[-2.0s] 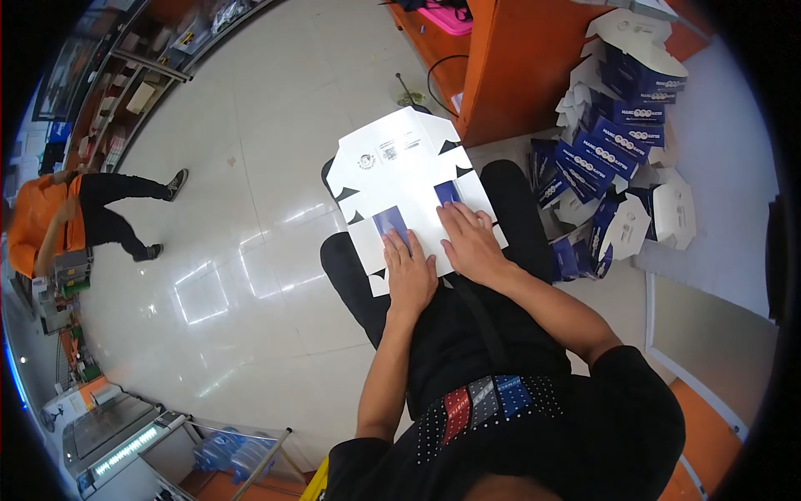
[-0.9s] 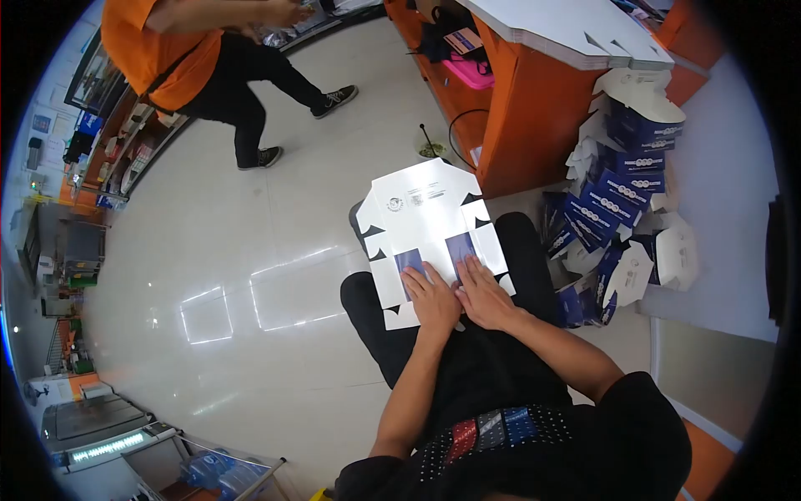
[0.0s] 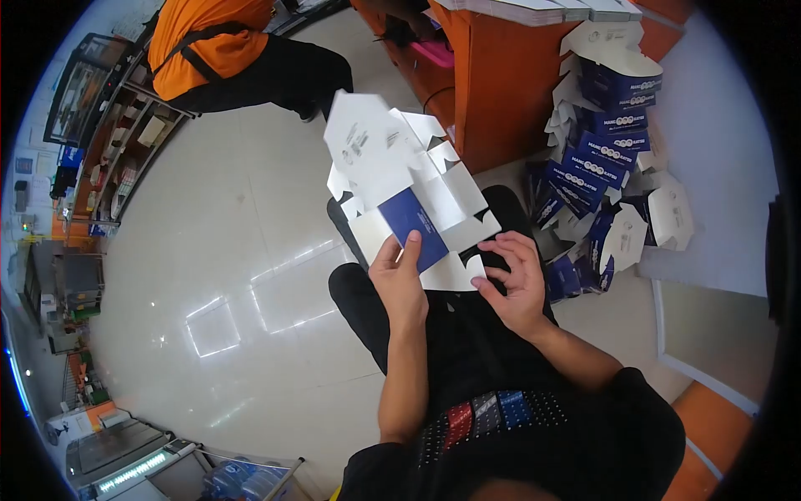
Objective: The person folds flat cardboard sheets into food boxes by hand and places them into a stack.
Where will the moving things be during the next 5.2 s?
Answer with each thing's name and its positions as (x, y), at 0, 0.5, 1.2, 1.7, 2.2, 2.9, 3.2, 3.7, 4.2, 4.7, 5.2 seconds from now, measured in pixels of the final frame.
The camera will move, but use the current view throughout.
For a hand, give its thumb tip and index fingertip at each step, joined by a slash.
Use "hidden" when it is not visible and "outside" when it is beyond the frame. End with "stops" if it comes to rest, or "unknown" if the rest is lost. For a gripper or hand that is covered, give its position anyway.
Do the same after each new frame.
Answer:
blue and orange cardboard food box: (411, 207) (396, 268) (346, 298) (332, 320) (369, 315) (373, 312) (374, 310) (429, 218) (455, 247) (454, 241) (459, 255)
left hand: (414, 231)/(414, 222) (390, 269)/(383, 246) (399, 300)/(399, 279) (418, 295)/(411, 278) (412, 294)/(408, 276) (380, 289)/(390, 268) (381, 300)/(388, 266) (374, 284)/(314, 278) (402, 294)/(409, 257) (412, 307)/(424, 276) (433, 291)/(424, 262)
right hand: (474, 285)/(492, 243) (445, 320)/(432, 301) (429, 314)/(420, 292) (408, 338)/(391, 330) (412, 307)/(395, 286) (429, 310)/(416, 296) (418, 311)/(414, 291) (516, 219)/(511, 210) (456, 251)/(444, 220) (448, 242)/(440, 221) (457, 269)/(453, 256)

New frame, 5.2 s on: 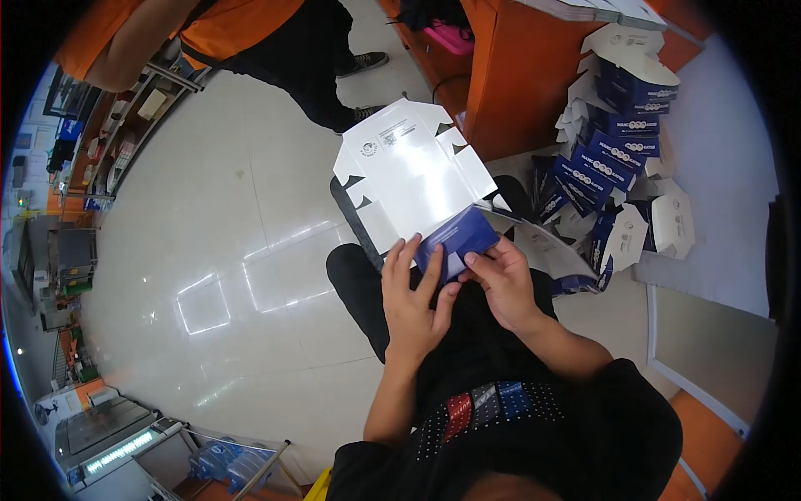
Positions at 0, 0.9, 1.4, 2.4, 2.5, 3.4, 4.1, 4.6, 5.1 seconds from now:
blue and orange cardboard food box: (476, 240) (486, 242) (492, 256) (652, 218) (645, 221) (628, 246) stops
blue and orange cardboard food box: (413, 175) (413, 175) (413, 175) (433, 186) (433, 186) (405, 191) (400, 191) (412, 189) (404, 187)
left hand: (443, 276)/(436, 245) (454, 266)/(442, 233) (448, 273)/(439, 239) (394, 258)/(372, 243) (395, 260)/(372, 245) (410, 246)/(397, 233) (429, 238)/(390, 208) (459, 184)/(432, 181) (413, 190)/(420, 182)
right hand: (468, 255)/(465, 242) (481, 259)/(474, 245) (477, 267)/(475, 259) (649, 223)/(654, 212) (645, 220)/(651, 212) (440, 221)/(440, 192) (429, 224)/(435, 194) (465, 246)/(465, 227) (466, 256)/(482, 211)

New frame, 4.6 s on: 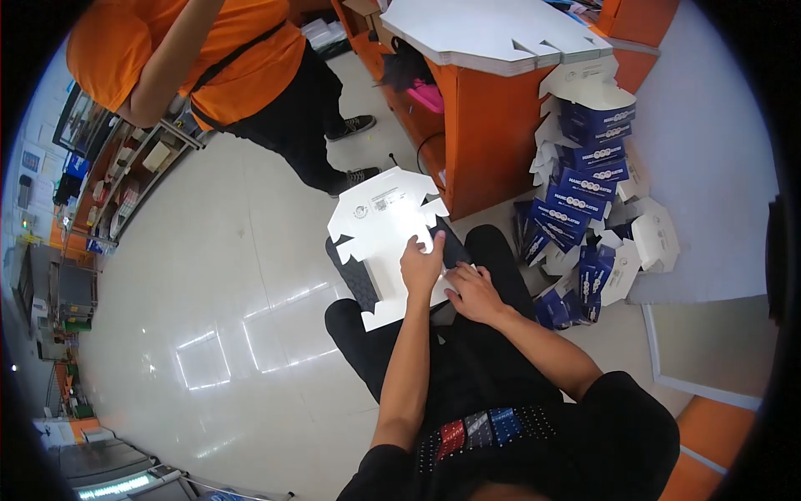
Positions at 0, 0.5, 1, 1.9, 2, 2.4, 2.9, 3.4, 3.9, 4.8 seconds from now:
blue and orange cardboard food box: (394, 244) (382, 243) (385, 263) (352, 292) (356, 297) (384, 305) (387, 311) (404, 282) (417, 269) (443, 271)
left hand: (439, 237)/(414, 237) (395, 246)/(401, 238) (363, 263)/(385, 257) (440, 296)/(431, 286) (427, 295)/(418, 287) (408, 290)/(417, 283) (408, 304)/(418, 296) (414, 292)/(417, 274) (383, 303)/(358, 283) (406, 315)/(404, 298)
right hand: (448, 294)/(448, 276) (445, 301)/(457, 259) (442, 292)/(423, 278) (421, 303)/(406, 288) (417, 307)/(404, 297) (416, 301)/(412, 293) (425, 303)/(418, 293) (440, 274)/(440, 264) (459, 265)/(461, 262) (414, 282)/(408, 280)

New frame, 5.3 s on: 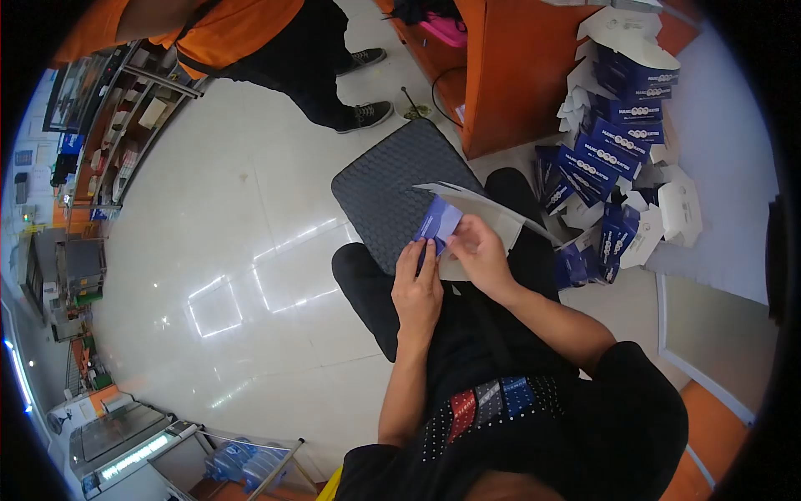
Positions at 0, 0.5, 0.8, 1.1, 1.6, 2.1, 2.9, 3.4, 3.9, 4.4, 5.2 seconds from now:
blue and orange cardboard food box: (469, 229) (472, 221) (469, 228) (467, 230) (470, 241) (467, 244) (456, 243) (426, 241) (420, 225) stops
left hand: (432, 261)/(430, 242) (436, 257)/(438, 240) (425, 250)/(419, 237) (426, 229)/(413, 210) (433, 240)/(423, 223) (430, 250)/(418, 237) (424, 250)/(407, 231) (382, 253)/(390, 247) (380, 243)/(369, 239) (366, 226)/(367, 222) (336, 248)/(334, 244)
right hand: (448, 238)/(448, 228) (427, 214)/(440, 171) (425, 202)/(429, 196) (444, 214)/(441, 207) (463, 227)/(460, 216) (446, 248)/(445, 237) (437, 249)/(419, 239) (441, 254)/(432, 236) (457, 209)/(462, 192) (440, 183)/(448, 186) (461, 188)/(461, 180)

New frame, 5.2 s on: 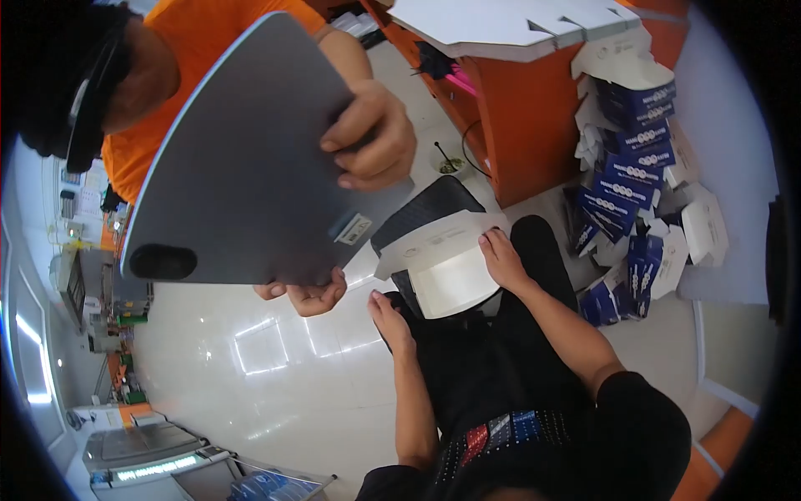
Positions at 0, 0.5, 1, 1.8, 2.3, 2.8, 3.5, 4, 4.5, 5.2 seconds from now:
blue and orange cardboard food box: (451, 269) (447, 268) (437, 266) (442, 269) (414, 237) (408, 249) (411, 246) (413, 244) (409, 242) (407, 239)
blue and orange cardboard food box: (631, 85) (631, 85) (626, 85) (594, 207) (449, 258) (439, 265) (443, 266) (446, 267) (451, 266) (451, 259)

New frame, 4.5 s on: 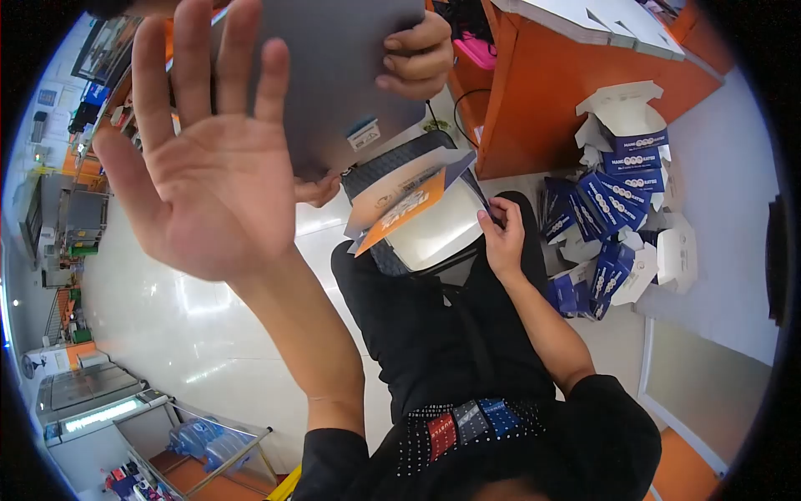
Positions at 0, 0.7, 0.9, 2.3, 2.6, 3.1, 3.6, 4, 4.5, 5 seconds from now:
blue and orange cardboard food box: (394, 188) (393, 185) (389, 185) (414, 183) (417, 184) (410, 185) (399, 180) (397, 183) (402, 181) (406, 176)
blue and orange cardboard food box: (432, 223) (437, 216) (426, 216) (401, 219) (399, 217) (405, 219) (399, 221) (406, 232) (413, 229) (413, 219)
left hand: (107, 159)/(149, 39) (401, 237)/(405, 232) (389, 242)/(390, 235) (446, 219)/(435, 211) (458, 221)/(444, 200) (444, 245)/(459, 219) (440, 245)/(452, 218) (458, 261)/(453, 218) (178, 49)/outside (210, 70)/outside
right hand: (479, 214)/(489, 201) (482, 211)/(490, 201) (471, 214)/(479, 204) (455, 214)/(451, 207) (455, 216)/(452, 211) (462, 240)/(458, 232) (461, 242)/(465, 238) (466, 237)/(465, 230) (458, 247)/(463, 224) (455, 238)/(462, 229)

